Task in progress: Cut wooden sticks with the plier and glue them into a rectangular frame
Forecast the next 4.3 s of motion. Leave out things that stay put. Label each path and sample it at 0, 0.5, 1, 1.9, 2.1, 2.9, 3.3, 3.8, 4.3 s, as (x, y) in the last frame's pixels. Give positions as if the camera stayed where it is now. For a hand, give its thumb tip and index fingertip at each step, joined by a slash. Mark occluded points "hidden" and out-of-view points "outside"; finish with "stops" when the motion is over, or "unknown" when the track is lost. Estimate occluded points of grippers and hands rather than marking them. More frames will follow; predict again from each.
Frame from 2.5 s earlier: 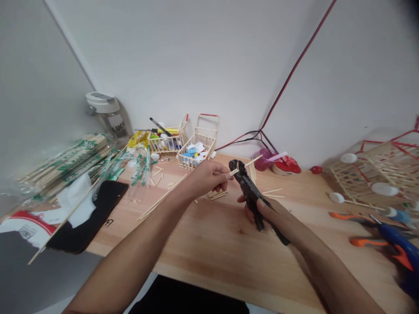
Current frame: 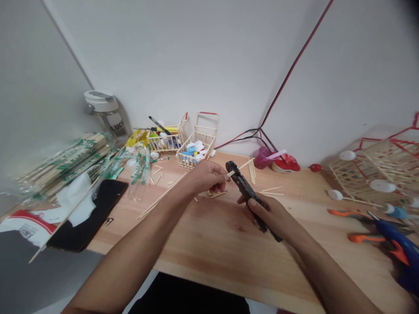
black cutting pliers: (247, 191) (247, 192) (246, 191) (251, 206) (252, 210) (259, 200) (265, 172) (277, 174) (275, 174)
thin wooden stick: (241, 167) (241, 168) (242, 167) (242, 185) (243, 188) (218, 156) (218, 156) hidden hidden
left hand: (230, 180)/(229, 185) (229, 182)/(229, 185) (231, 182)/(229, 187) (231, 196)/(230, 201) (233, 200)/(231, 206) (226, 197)/(225, 202) (211, 178)/(212, 183) (225, 161)/(227, 162) (227, 163)/(227, 164)
right hand: (246, 200)/(241, 204) (245, 201)/(245, 209) (243, 201)/(250, 216) (248, 212)/(259, 236) (250, 215)/(261, 235) (260, 205)/(270, 230) (266, 173)/(253, 188) (278, 177)/(258, 188) (276, 177)/(258, 188)

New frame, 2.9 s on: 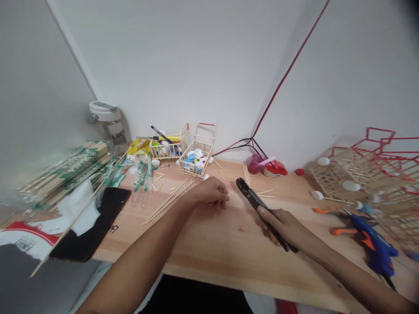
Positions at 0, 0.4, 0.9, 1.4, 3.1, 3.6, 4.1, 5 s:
black cutting pliers: (255, 201) (259, 177) (270, 178) (268, 177) (279, 177) hidden hidden (277, 181)
thin wooden stick: (217, 163) (217, 163) hidden hidden (255, 183) (252, 194) (251, 195) (258, 192)
short wooden stick piece: hidden hidden hidden hidden (247, 187) (246, 200) (246, 202) (253, 195)
left hand: (227, 200)/(226, 205) (211, 183)/(212, 188) (223, 167)/(225, 168) (224, 169)/(225, 170) (252, 189)/(245, 187) (256, 199)/(253, 205) (257, 200)/(253, 208) (259, 202)/(258, 210)
right hand: (257, 206)/(266, 228) (260, 177)/(249, 191) (271, 180)/(254, 190) (269, 180)/(254, 191) (259, 185)/(253, 185) unknown

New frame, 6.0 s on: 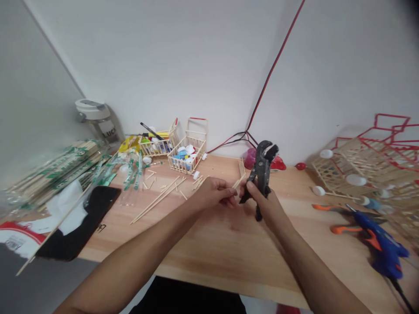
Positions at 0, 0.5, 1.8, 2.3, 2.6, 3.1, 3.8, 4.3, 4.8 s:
black cutting pliers: (254, 180) (242, 185) (196, 198) (188, 199) (177, 201) (168, 203) (162, 204) (167, 196) (250, 169)
thin wooden stick: (239, 182) (220, 163) (173, 189) (166, 191) (158, 195) (150, 200) (145, 202) (139, 202) hidden
short wooden stick piece: (235, 185) (217, 166) (169, 193) (163, 194) (155, 198) (147, 203) (142, 205) (137, 202) hidden
left hand: (243, 190)/(236, 196) (221, 172)/(217, 180) (174, 200)/(175, 206) (169, 202)/(165, 210) (161, 203)/(156, 214) (154, 207)/(148, 219) (147, 210)/(142, 221) (142, 206)/(139, 218) (191, 190)/(190, 196)

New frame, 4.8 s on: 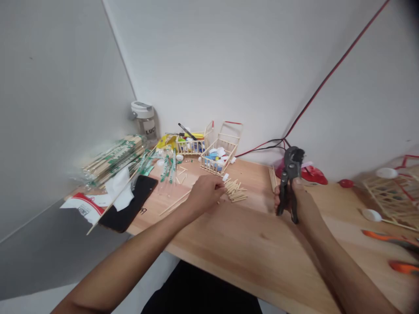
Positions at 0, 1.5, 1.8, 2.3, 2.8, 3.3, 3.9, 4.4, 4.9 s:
black cutting pliers: (289, 177) hidden (276, 183) (278, 183) (277, 184) (275, 185) (284, 182) stops
short wooden stick piece: hidden (251, 188) (254, 195) (255, 198) (253, 200) (253, 199) (242, 177) (246, 190) (258, 204)
left hand: (223, 189)/(221, 195) (246, 192)/(244, 198) (251, 199)/(248, 208) (256, 202)/(248, 209) (257, 208)/(245, 212) (255, 206)/(246, 211) (240, 186)/(232, 196) (247, 184)/(245, 195) (254, 209)/(252, 209)

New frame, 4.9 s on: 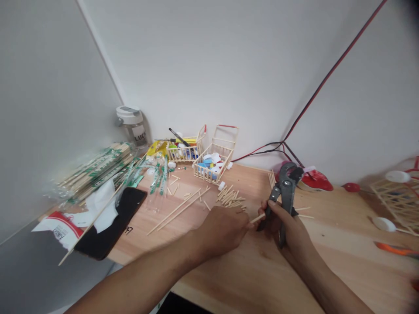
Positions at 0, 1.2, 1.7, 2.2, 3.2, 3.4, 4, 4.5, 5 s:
black cutting pliers: (285, 194) (300, 194) (308, 194) (380, 196) outside (401, 194) (356, 191) (359, 191) (341, 186)
long wooden stick: (174, 211) hidden (173, 206) (171, 203) (161, 199) (158, 195) (159, 194) (179, 175) (184, 160)
left hand: (253, 226)/(251, 225) (201, 185)/(201, 190) (180, 199)/(181, 202) (176, 199)/(179, 199) (172, 196)/(176, 193) (172, 194)/(174, 194) (173, 193)/(175, 196) (191, 177)/(195, 179) (200, 162)/(203, 164)
right hand: (267, 201)/(264, 205) (281, 197)/(277, 202) (287, 195)/(282, 200) (349, 194)/(346, 194) (404, 200)/(399, 195) (369, 191)/(360, 189) (339, 186)/(336, 186) (342, 186)/(337, 187) (324, 185)/(314, 184)

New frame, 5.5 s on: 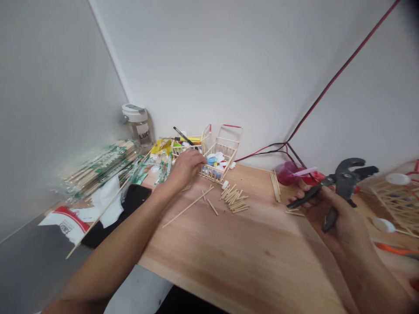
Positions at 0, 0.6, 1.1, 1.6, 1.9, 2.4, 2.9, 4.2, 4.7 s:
black cutting pliers: (338, 187) (279, 167) (241, 155) (216, 163) (219, 163) (220, 163) (221, 163) (291, 177) (284, 177)
left hand: (204, 162)/(208, 165) (203, 162)/(208, 165) (203, 163)/(207, 166) (203, 163)/(207, 164) (203, 163)/(207, 165) (196, 161)/(201, 162) (195, 162)/(199, 163) stops

